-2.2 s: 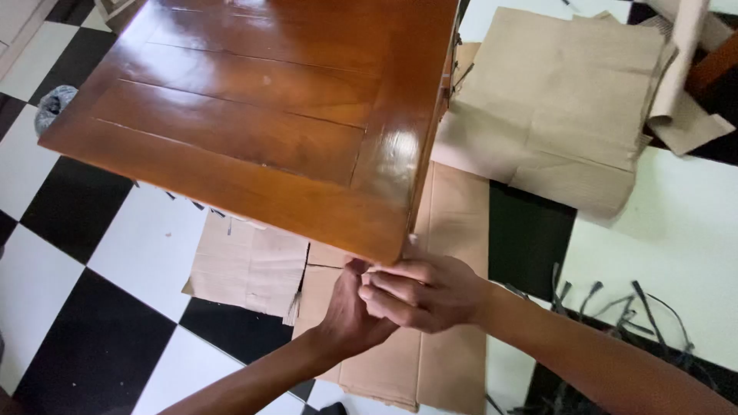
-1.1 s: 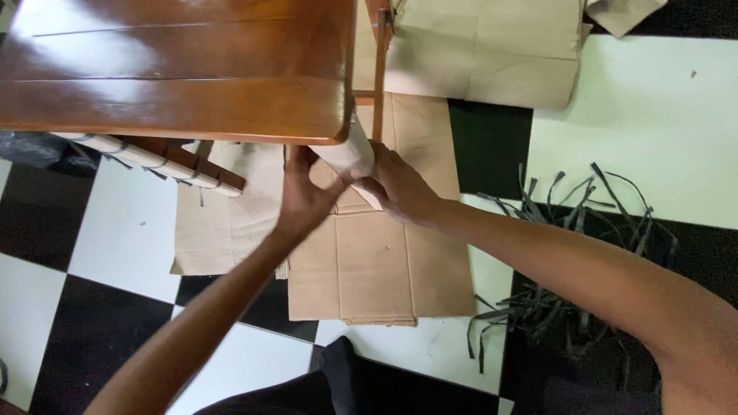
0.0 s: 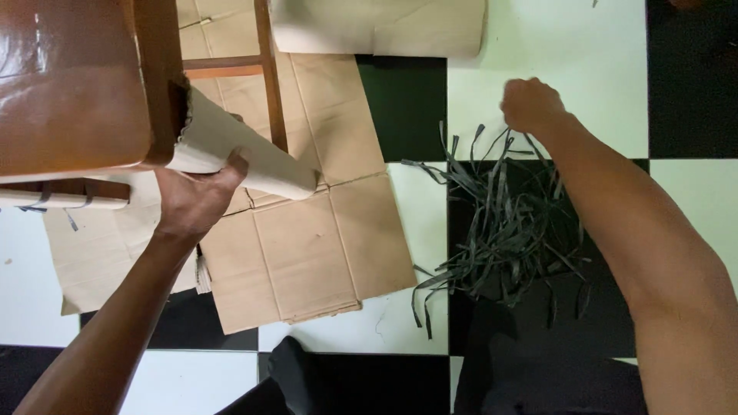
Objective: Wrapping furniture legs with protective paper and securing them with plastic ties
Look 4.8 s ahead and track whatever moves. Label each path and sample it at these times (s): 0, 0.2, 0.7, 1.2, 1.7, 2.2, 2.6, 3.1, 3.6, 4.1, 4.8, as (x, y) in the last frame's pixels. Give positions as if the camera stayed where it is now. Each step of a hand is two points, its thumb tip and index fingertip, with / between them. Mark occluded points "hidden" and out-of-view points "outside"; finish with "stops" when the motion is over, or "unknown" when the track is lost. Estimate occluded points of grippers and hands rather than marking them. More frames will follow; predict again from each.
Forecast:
brown corrugated paper sleeve: (236, 150) (248, 153) (253, 156) (262, 153) (216, 192) (201, 185) (173, 188) (169, 188) (215, 180) (177, 201) (177, 201)
black plastic tie: hidden hidden (550, 127) (468, 24) (340, 183) (252, 97) (260, 84) (181, 170) (216, 130) (202, 147) (212, 183)
left hand: (243, 158)/(212, 121) (254, 172)/(236, 126) (259, 173)/(242, 134) (271, 156)/(237, 129) (260, 152)/(237, 109) (261, 136)/(213, 81) (160, 104)/(172, 92) (181, 149)/(171, 156) (186, 151)/(197, 160) (213, 169)/(218, 174) (196, 193)/(210, 205)
right hand: (510, 106)/(517, 107) (557, 106)/(561, 116) (556, 141)/(568, 130) (460, 31)/(477, 36) (238, 92)/(249, 109) (198, 138)/(223, 113) (215, 132)/(234, 105) (199, 135)/(237, 101) (241, 120)/(265, 96) (251, 155)/(243, 148) (223, 152)/(212, 144)

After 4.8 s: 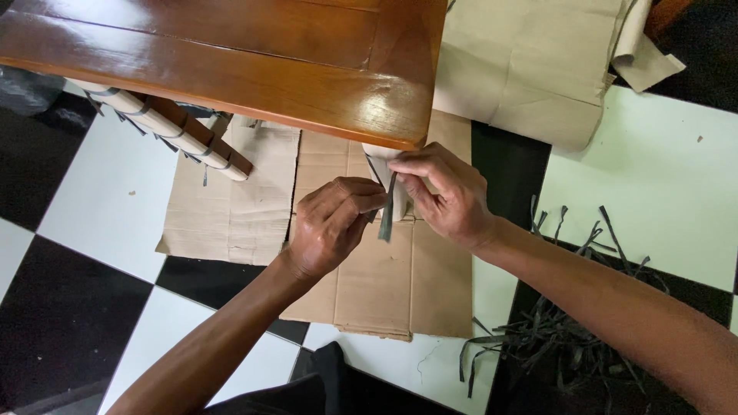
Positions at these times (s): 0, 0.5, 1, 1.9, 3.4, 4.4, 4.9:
black plastic tie: (386, 190) (381, 188) (382, 175) (405, 172) (401, 164) stops
left hand: (378, 193)/(384, 204) (377, 206)/(389, 214) (407, 212)/(406, 199) (407, 167)/(407, 189) (388, 169)/(384, 165) (395, 168)/(399, 173) (403, 168)/(410, 175)
right hand: (397, 172)/(392, 164) (399, 179)/(392, 172) (394, 188)/(387, 187) (415, 188)/(415, 192) (413, 167)/(421, 164) (404, 190)/(395, 196) (402, 188)/(401, 191)

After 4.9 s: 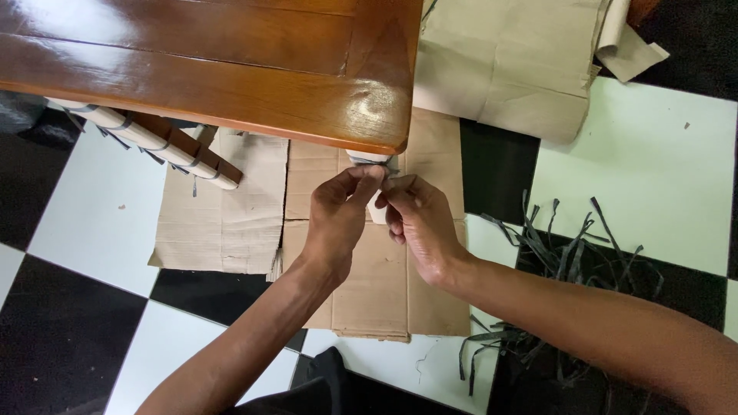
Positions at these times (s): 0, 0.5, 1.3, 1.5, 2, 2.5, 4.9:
black plastic tie: (381, 165) (391, 167) (388, 166) (387, 165) (389, 163) (386, 164) (357, 230)
left hand: (384, 171)/(392, 178) (388, 175)/(380, 173) (386, 175)/(373, 177) (385, 178)/(372, 177) (387, 173)/(380, 172) (375, 166)/(367, 172) outside
right hand: (386, 190)/(385, 194) (388, 185)/(390, 188) (394, 165)/(389, 173) (397, 167)/(396, 166) (394, 169)/(394, 165) (408, 163)/(407, 167) (628, 263)/(635, 264)

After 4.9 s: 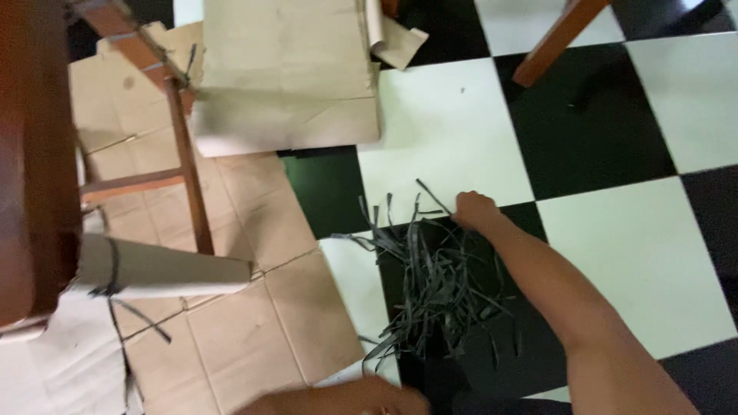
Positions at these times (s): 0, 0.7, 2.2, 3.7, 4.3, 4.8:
black plastic tie: (436, 198) (438, 207) (242, 247) (184, 282) (189, 277) (193, 276)
left hand: (397, 404)/(395, 401) (206, 352)/(206, 357) (148, 243)/(137, 251) (206, 296)/(200, 309) (189, 287)/(186, 295) (194, 279)/(184, 282)
right hand: (458, 210)/(464, 209) (461, 210)/(470, 204) (174, 213)/(175, 213) (198, 276)/(194, 279) (202, 281)/(212, 286) (202, 282)/(224, 278)

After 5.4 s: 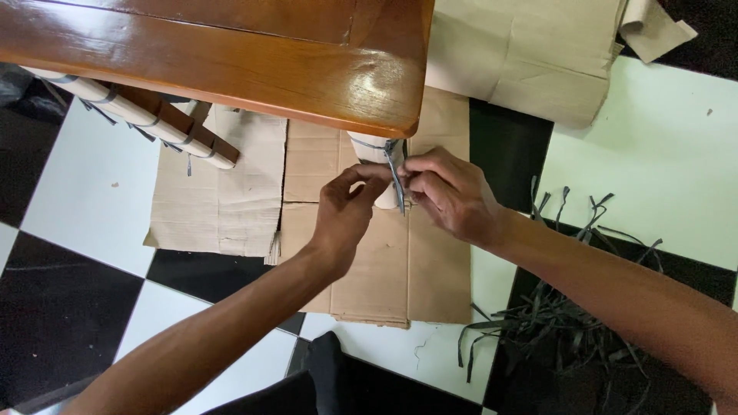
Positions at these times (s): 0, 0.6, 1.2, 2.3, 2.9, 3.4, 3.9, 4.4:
black plastic tie: (390, 171) (395, 170) (393, 176) (392, 161) (401, 163) (381, 166) (378, 165) (374, 165)
left hand: (388, 175)/(392, 180) (366, 172)/(372, 175) (375, 178)/(382, 183) (381, 173)/(371, 171) (386, 176)/(381, 179) (387, 174)/(391, 176) (387, 171)/(392, 178) (386, 173)/(389, 182)
right hand: (401, 185)/(416, 193) (411, 174)/(416, 171) (406, 169)/(418, 189) (400, 160)/(402, 164) (402, 167)/(401, 168) (398, 188)/(385, 190) (387, 183)/(375, 194) (381, 180)/(376, 190)

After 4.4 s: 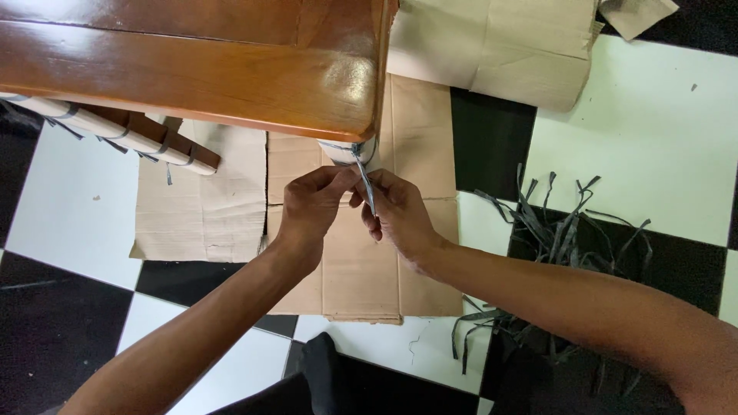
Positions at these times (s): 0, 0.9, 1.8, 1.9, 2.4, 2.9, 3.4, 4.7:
black plastic tie: (351, 166) (369, 173) (370, 170) (372, 166) (373, 168) (367, 165) (362, 171) (362, 170)
left hand: (363, 174)/(367, 182) (357, 171)/(359, 179) (364, 188)/(366, 213) (358, 187)/(358, 212) (350, 173)/(351, 186) (352, 173)/(365, 185) (364, 184)/(366, 190) (352, 177)/(349, 184)
right hand: (359, 181)/(356, 192) (370, 182)/(364, 175) (388, 163)/(387, 176) (389, 156)/(391, 169) (396, 153)/(393, 144) (378, 159)/(382, 157) (379, 160)/(385, 168) (382, 175)/(380, 180)

